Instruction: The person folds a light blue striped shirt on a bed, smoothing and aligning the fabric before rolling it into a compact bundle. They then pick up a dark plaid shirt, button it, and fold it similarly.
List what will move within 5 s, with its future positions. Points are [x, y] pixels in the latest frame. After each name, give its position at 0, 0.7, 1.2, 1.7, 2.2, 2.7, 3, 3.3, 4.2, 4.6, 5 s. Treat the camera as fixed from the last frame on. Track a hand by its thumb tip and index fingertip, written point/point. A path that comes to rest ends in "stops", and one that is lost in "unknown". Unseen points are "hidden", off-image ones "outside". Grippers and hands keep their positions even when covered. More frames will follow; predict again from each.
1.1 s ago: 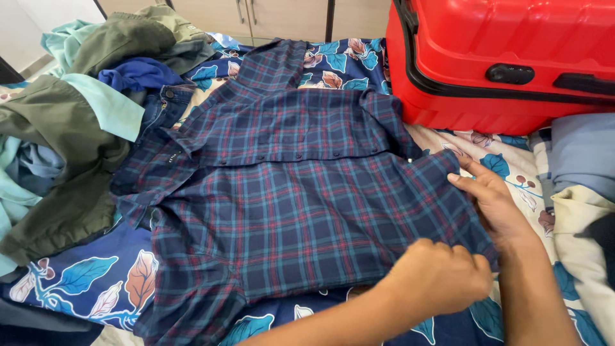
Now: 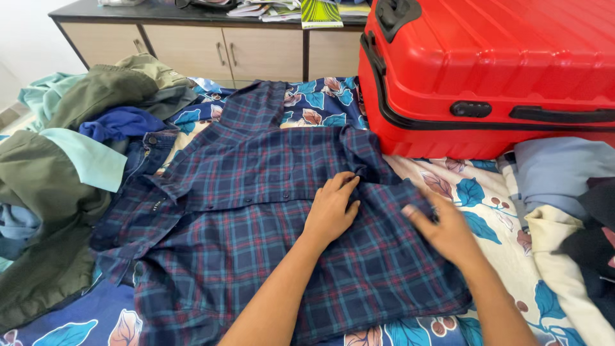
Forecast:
dark blue plaid shirt: [282, 211] [279, 212] [286, 212] [274, 221] [275, 218] [272, 214] [261, 214] [224, 205] [214, 217] [229, 212] [230, 213]
left hand: [357, 204]/[358, 178] [346, 210]/[362, 202] [350, 208]/[364, 181] [298, 177]/[297, 164] [141, 222]/[102, 223] [145, 278]/[89, 250] [167, 278]/[106, 240] [63, 277]/outside [303, 250]/[283, 227] [354, 243]/[361, 211] [358, 247]/[365, 231]
right hand: [407, 211]/[415, 193] [382, 209]/[389, 198] [441, 166]/[438, 172] [382, 182]/[382, 176] [248, 187]/[251, 184] [187, 197]/[155, 175] [181, 180]/[172, 176] [160, 135]/[146, 130] [342, 200]/[347, 197] [383, 187]/[395, 199] [372, 218]/[389, 225]

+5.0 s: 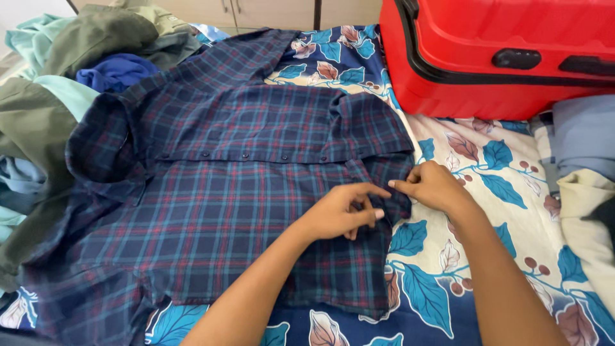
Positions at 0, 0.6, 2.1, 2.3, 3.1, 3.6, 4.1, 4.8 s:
left hand: [380, 214]/[387, 197] [364, 177]/[372, 173] [389, 230]/[407, 192] [376, 212]/[391, 198] [379, 219]/[389, 188] [403, 113]/[399, 112] [373, 117]/[372, 105] [376, 101]/[386, 83]
right hand: [393, 184]/[411, 192] [399, 214]/[391, 211] [393, 153]/[412, 132] [413, 131]/[413, 121] [408, 132]/[411, 157] [392, 149]/[404, 139] [388, 153]/[403, 146] [421, 127]/[421, 123]

